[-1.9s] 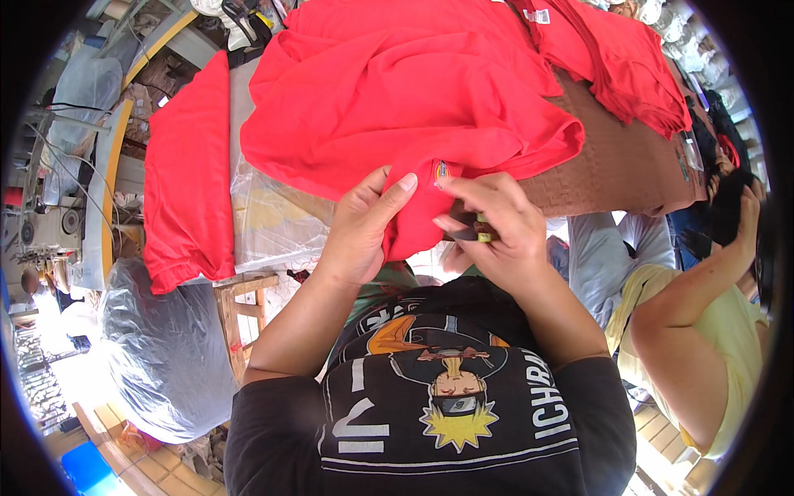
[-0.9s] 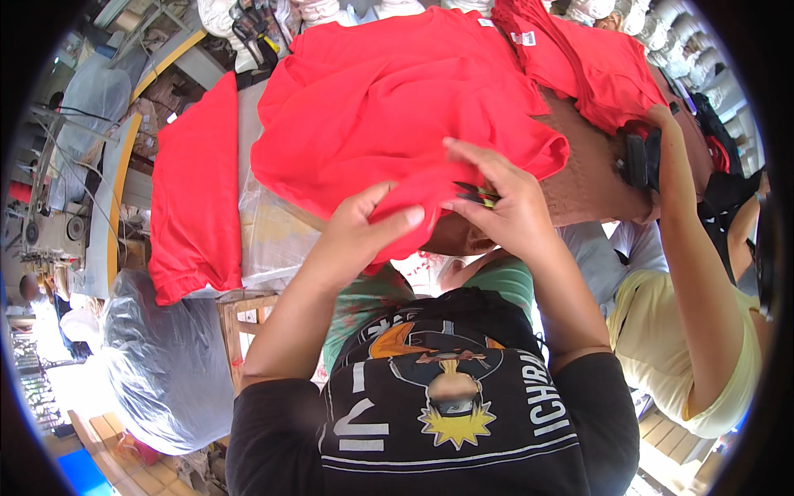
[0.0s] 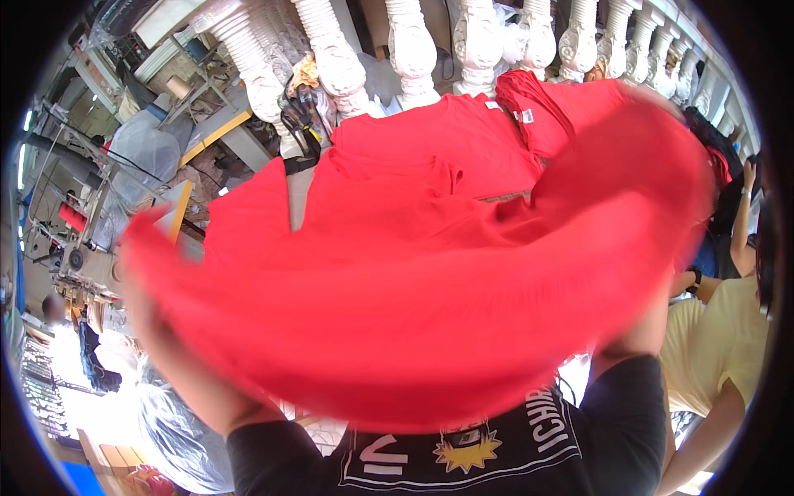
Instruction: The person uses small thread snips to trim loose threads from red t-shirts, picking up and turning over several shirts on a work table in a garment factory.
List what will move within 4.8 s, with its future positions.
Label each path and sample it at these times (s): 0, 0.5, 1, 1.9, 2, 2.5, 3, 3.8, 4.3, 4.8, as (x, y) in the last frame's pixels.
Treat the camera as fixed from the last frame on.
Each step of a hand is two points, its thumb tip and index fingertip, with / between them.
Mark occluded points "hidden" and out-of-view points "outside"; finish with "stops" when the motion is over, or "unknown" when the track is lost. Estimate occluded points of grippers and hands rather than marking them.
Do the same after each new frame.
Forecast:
red t-shirt: (422, 298) (326, 29) (437, 275) (433, 231) (431, 230) (426, 159) (418, 156) (430, 219) (434, 229) (438, 231)
small thread snips: (578, 220) (627, 226) (681, 234) (539, 193) (538, 197) (595, 129) (664, 95) (597, 229) (574, 231) (582, 240)
left hand: (161, 229)/(163, 213) (43, 175)/(49, 156) (191, 294)/(198, 280) (310, 237)/(293, 235) (317, 246)/(300, 242) (218, 168)/(232, 164) (156, 141)/(170, 128) (284, 276)/(291, 273) (320, 268)/(314, 264) (330, 276)/(319, 266)

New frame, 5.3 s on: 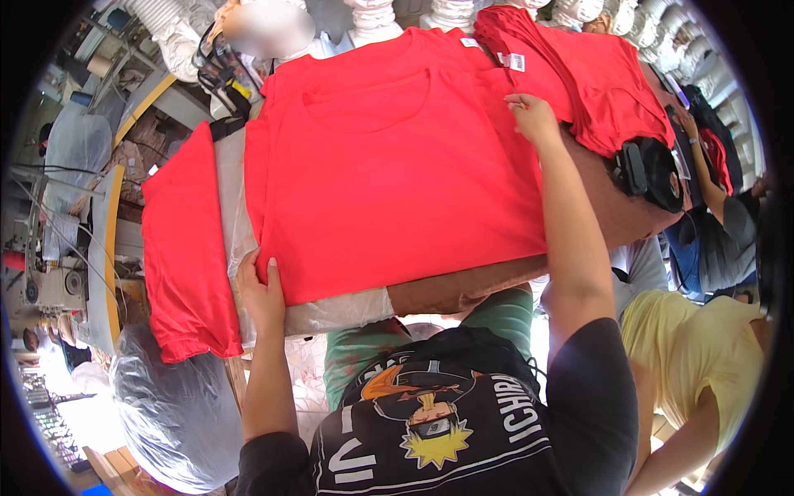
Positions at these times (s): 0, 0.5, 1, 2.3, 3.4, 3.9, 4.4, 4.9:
red t-shirt: (399, 196) (403, 195) (360, 199) stops
small thread snips: (516, 104) (502, 111) (482, 293) (442, 220) (447, 225) (447, 227) (439, 223) (430, 220)
left hand: (272, 262)/(258, 250) (270, 262)/(258, 250) (262, 265)/(252, 249) (443, 260)/(434, 225) (452, 293)/(448, 245) unknown
right hand: (511, 104)/(512, 100) (498, 116)/(499, 109) (463, 324)/(442, 310) (438, 224)/(439, 216) (440, 230)/(445, 217) (440, 232)/(443, 217) (436, 229)/(441, 217) (432, 230)/(437, 219)

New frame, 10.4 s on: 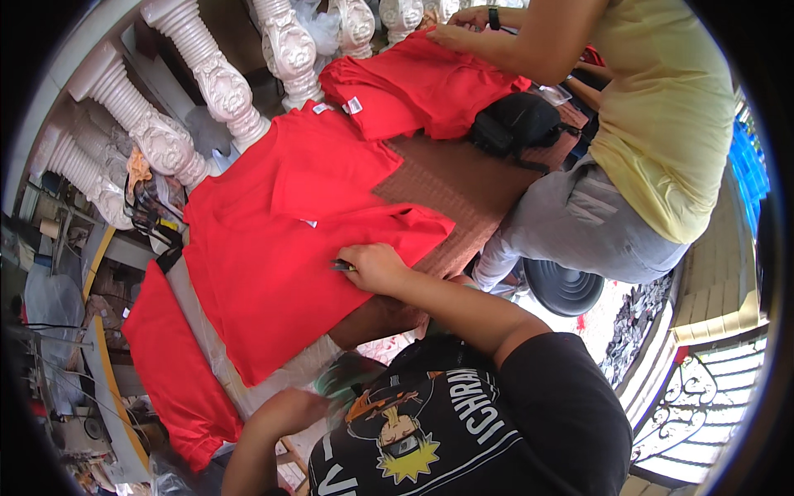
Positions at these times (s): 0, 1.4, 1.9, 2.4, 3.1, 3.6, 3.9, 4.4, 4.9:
red t-shirt: (279, 270) (279, 270) (298, 268) (300, 267) (271, 363) (85, 351) (156, 389) (182, 378) (182, 378)
small thread snips: (344, 265) (344, 264) (407, 208) (438, 197) (484, 101) (160, 162) (180, 272) (261, 261) (315, 254)
left hand: (327, 417)/(329, 406) (334, 317)/(316, 293) (256, 344)/(228, 333) (245, 349)/(234, 349) (138, 400)/(143, 381) outside/(93, 473) (228, 447)/(235, 435) (318, 358)/(316, 359) (327, 330)/(327, 323)
right hand: (348, 270)/(347, 262) (347, 268)/(343, 260) (403, 213)/(404, 201) (423, 211)/(445, 210) (473, 114)/(458, 118) (124, 102)/(128, 122) (148, 283)/(144, 279) (561, 484)/outside (585, 414)/(569, 449)

